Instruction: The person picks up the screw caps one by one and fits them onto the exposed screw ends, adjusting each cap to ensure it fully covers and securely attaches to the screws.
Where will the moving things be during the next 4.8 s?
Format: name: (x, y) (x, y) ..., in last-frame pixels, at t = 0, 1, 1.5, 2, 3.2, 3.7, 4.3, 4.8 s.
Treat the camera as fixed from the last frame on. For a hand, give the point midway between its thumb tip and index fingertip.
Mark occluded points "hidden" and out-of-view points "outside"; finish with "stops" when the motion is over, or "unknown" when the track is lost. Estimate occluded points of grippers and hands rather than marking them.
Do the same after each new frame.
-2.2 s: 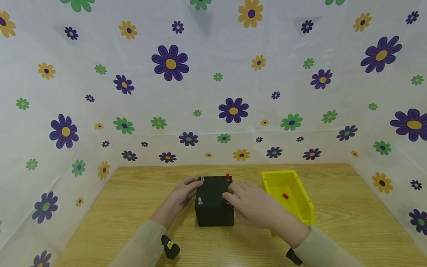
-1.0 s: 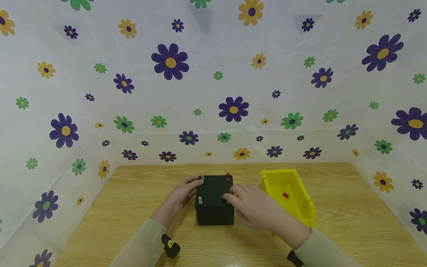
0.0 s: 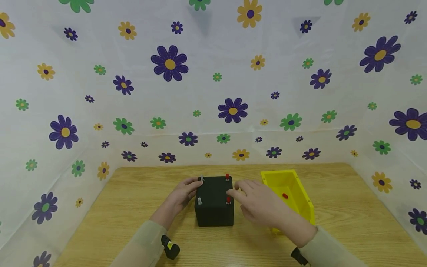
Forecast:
right hand: (226, 195) (234, 193) (238, 192) (242, 191) (251, 190) (256, 190) (261, 189) (264, 189)

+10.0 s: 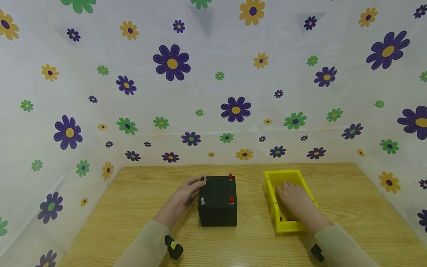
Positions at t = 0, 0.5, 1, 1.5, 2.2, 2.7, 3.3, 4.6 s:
right hand: (271, 193) (271, 194) (271, 193) (270, 192) (270, 189) (270, 186) (269, 181) (267, 176)

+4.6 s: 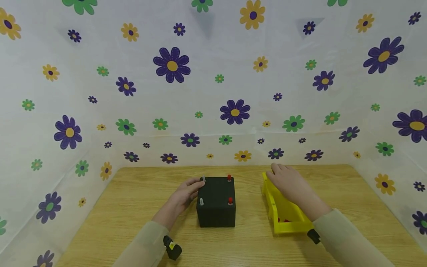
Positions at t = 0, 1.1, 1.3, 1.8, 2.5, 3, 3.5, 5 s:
right hand: (265, 178) (258, 178) (257, 179) (255, 179) (251, 179) (249, 180) (245, 178) (232, 175)

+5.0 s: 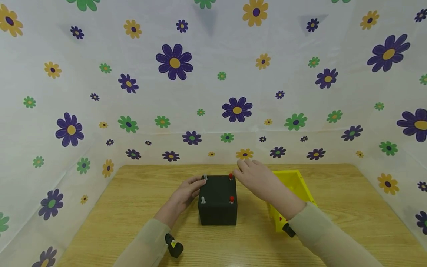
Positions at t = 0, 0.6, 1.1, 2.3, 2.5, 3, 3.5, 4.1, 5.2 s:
right hand: (234, 174) (226, 176) (222, 176) (212, 186) (210, 186) (204, 189) (200, 193) (197, 195) (194, 195)

